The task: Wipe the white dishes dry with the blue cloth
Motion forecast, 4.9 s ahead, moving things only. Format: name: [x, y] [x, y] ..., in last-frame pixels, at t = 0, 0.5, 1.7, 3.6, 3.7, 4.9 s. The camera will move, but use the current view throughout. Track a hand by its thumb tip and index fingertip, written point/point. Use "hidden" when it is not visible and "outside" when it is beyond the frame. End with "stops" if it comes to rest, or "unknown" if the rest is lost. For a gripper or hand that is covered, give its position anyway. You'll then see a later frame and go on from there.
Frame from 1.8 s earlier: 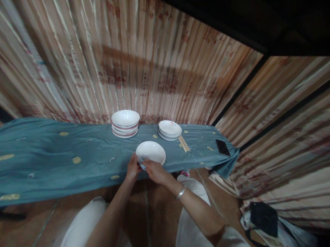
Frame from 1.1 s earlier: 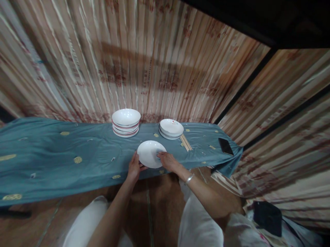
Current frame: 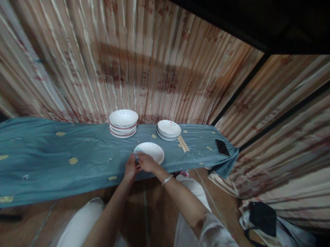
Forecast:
light blue cloth: [137, 159] [150, 163] [141, 153] [132, 155] [132, 154] [152, 149]
right hand: [139, 160]/[134, 156] [153, 169]/[146, 168] [142, 155]/[138, 152] [134, 164]/[128, 158] [134, 162]/[128, 157] [155, 148]/[151, 145]

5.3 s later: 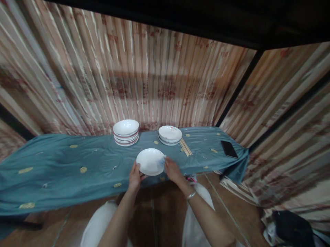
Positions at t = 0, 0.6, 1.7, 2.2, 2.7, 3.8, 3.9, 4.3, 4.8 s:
white shallow plate: [151, 161] [149, 160] [170, 132] stops
light blue cloth: [162, 162] [165, 175] hidden [177, 142] [172, 145] [157, 159] [152, 160] [145, 147] [141, 135]
left hand: [140, 163]/[136, 160] [140, 166]/[137, 161] [161, 133]/[160, 131] [163, 133]/[159, 130] [160, 136]/[155, 136] [148, 154]/[143, 150] [141, 150]/[134, 144] [122, 138]/[110, 135] [125, 140]/[117, 135]
right hand: [165, 164]/[162, 158] [167, 173]/[164, 173] unknown

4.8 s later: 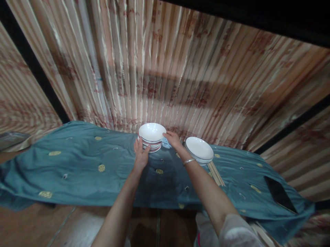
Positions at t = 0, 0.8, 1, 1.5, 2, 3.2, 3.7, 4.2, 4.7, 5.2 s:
light blue cloth: [166, 143] [179, 159] [183, 179] [183, 187] [165, 169] [161, 164] [158, 171] [167, 173] [163, 169] [155, 166]
white bowl: [152, 132] [169, 139] [173, 156] [169, 169] stops
left hand: [149, 145]/[141, 136] [165, 154]/[154, 141] [169, 168]/[158, 157] [163, 176]/[154, 167] [160, 174]/[153, 166] [160, 174]/[154, 165] [160, 173]/[155, 165] [160, 174]/[152, 164] stops
right hand: [163, 133]/[164, 133] [180, 149]/[178, 143] [184, 166]/[181, 160] [185, 174]/[184, 168] [165, 163]/[164, 159] [164, 167]/[161, 160] [160, 172]/[159, 179] [172, 173]/[170, 176] [166, 173]/[163, 172] [158, 170]/[152, 163]

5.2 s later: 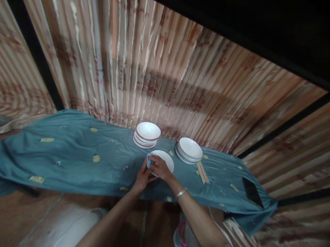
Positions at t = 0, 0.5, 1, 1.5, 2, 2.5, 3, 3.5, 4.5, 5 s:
light blue cloth: [149, 161] [153, 153] [165, 157] [168, 167] [154, 170] [147, 161] [150, 160] [158, 162] [151, 162] [155, 155]
right hand: [152, 165]/[146, 158] [156, 153]/[153, 152] [169, 157]/[168, 157] [171, 170]/[170, 171] [156, 173]/[154, 173] [149, 165]/[145, 161] [152, 161]/[150, 158] [161, 164]/[158, 162] [154, 163]/[148, 159] [158, 156]/[155, 153]

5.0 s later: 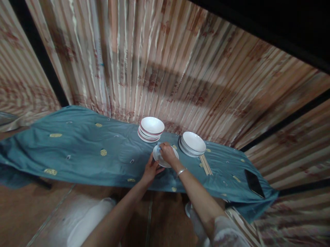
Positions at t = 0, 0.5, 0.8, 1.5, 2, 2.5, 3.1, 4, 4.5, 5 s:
light blue cloth: [159, 149] [167, 154] [165, 162] [159, 156] [162, 154] [161, 160] [155, 150] [170, 153] [171, 160] [159, 164]
right hand: [162, 149]/[159, 147] [169, 156]/[168, 156] [167, 163]/[165, 165] [160, 156]/[157, 154] [165, 155]/[164, 154] [163, 161]/[161, 163] [157, 151]/[154, 148] [173, 154]/[171, 154] [174, 163]/[172, 161] [162, 166]/[157, 162]

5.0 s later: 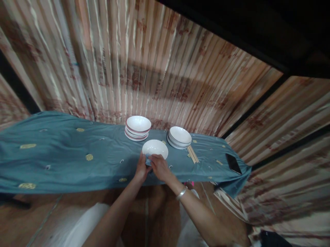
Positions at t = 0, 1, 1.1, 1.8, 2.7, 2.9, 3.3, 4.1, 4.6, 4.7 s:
light blue cloth: [148, 161] [149, 147] [152, 144] [162, 149] [148, 153] [147, 152] [151, 148] [149, 158] [145, 152] [145, 150]
right hand: [151, 162]/[146, 159] [149, 145]/[147, 145] [153, 143]/[151, 144] [165, 151]/[164, 152] [151, 154]/[147, 152] [150, 152]/[148, 149] [154, 149]/[151, 148] [150, 157]/[149, 158] [147, 154]/[143, 152] [147, 152]/[143, 150]

